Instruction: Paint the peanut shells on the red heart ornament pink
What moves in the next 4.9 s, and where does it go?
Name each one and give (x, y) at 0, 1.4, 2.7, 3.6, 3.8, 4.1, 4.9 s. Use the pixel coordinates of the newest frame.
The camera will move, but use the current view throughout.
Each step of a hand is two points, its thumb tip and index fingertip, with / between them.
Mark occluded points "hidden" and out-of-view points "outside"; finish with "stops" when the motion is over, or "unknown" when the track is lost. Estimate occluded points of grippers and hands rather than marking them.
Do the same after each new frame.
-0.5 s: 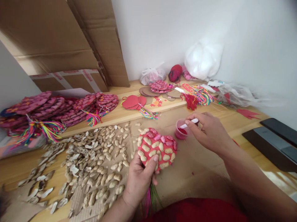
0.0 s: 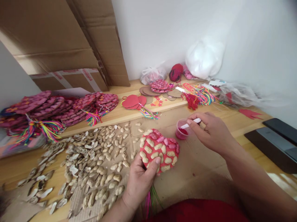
white paint brush pen: (191, 123) (204, 126) (186, 151) (186, 152) (188, 149) (189, 152) (191, 154)
left hand: (158, 157)/(156, 153) (163, 158)/(163, 154) (164, 162)/(165, 159) (164, 161)/(166, 157) (163, 160)/(165, 156) (165, 161)/(166, 160) (164, 162)/(166, 160)
right hand: (188, 121)/(188, 124) (199, 123)/(199, 124) (181, 153)/(176, 147) (180, 155)/(176, 151) (182, 152)/(178, 146) (182, 155)/(178, 148) (183, 155)/(179, 150)

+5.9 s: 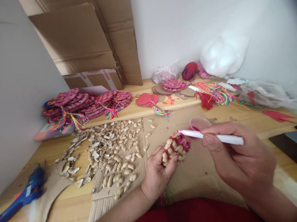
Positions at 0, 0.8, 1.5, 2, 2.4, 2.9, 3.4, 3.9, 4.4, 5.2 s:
white paint brush pen: (211, 136) (212, 140) (212, 142) (209, 145) (216, 137) (216, 139) (213, 135) (212, 133) stops
right hand: (203, 139)/(201, 133) (203, 142)/(202, 137) (204, 145)/(203, 140) (202, 147)/(200, 143) (206, 140)/(206, 134) (204, 142)/(205, 136) (205, 136)/(205, 135) (205, 135)/(206, 134) stops

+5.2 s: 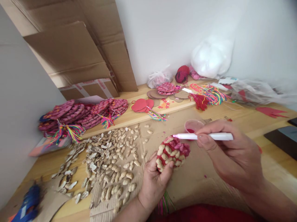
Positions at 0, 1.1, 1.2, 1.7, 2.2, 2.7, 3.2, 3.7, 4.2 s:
white paint brush pen: (203, 136) (200, 124) (200, 125) (199, 124) (199, 126) (207, 145) (199, 149) stops
left hand: (172, 161)/(175, 155) (168, 156)/(168, 152) (169, 157)/(170, 152) (170, 157)/(170, 153) (171, 158)/(171, 154) (173, 161)/(175, 159) stops
right hand: (198, 138)/(197, 137) (195, 123)/(198, 124) (195, 123)/(198, 124) (193, 123)/(196, 124) (195, 123)/(197, 124) (201, 147)/(200, 143) (194, 151)/(192, 148) (191, 152)/(189, 148) (191, 152)/(189, 147)

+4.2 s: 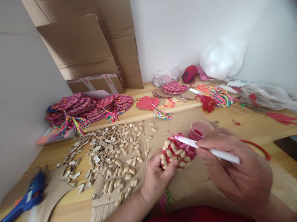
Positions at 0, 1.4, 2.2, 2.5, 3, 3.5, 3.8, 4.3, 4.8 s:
red heart ornament with peanut shells: (178, 152) (177, 152) (178, 153) (179, 153) (179, 154) (179, 154) (179, 154) (179, 154) (182, 158)
white paint brush pen: (207, 149) (212, 142) (215, 142) (219, 140) (218, 140) (220, 141) (221, 140) (217, 142) (214, 140)
right hand: (199, 152)/(198, 147) (205, 145)/(207, 141) (207, 144)/(207, 140) (212, 142)/(212, 138) (210, 143)/(212, 139) (212, 142)/(213, 140) (214, 141)/(215, 141) (208, 142)/(211, 141) (207, 141)/(210, 138)

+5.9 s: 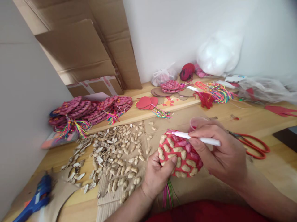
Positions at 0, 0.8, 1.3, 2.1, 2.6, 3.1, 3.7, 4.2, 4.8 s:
white paint brush pen: (196, 138) (195, 138) (197, 135) (196, 138) (193, 137) (195, 136) (192, 140) (193, 142) (191, 142)
right hand: (193, 141)/(192, 138) (192, 140)/(191, 137) (193, 138)/(192, 134) (191, 139)/(189, 136) (190, 140)/(189, 137) (192, 140)/(190, 136) (190, 142)/(188, 139) (189, 144)/(187, 141) (188, 144)/(186, 141)

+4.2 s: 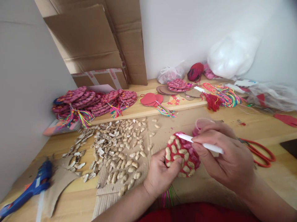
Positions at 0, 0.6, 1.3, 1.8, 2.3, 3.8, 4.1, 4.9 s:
white paint brush pen: (200, 143) (197, 143) (196, 142) (199, 139) (197, 138) (196, 140) (200, 138) (227, 120)
right hand: (195, 145)/(194, 141) (194, 145)/(192, 141) (193, 144)/(191, 142) (194, 141)/(193, 137) (193, 141)/(192, 137) (192, 142)/(191, 138) (195, 139)/(195, 136) (222, 118)/(225, 118)

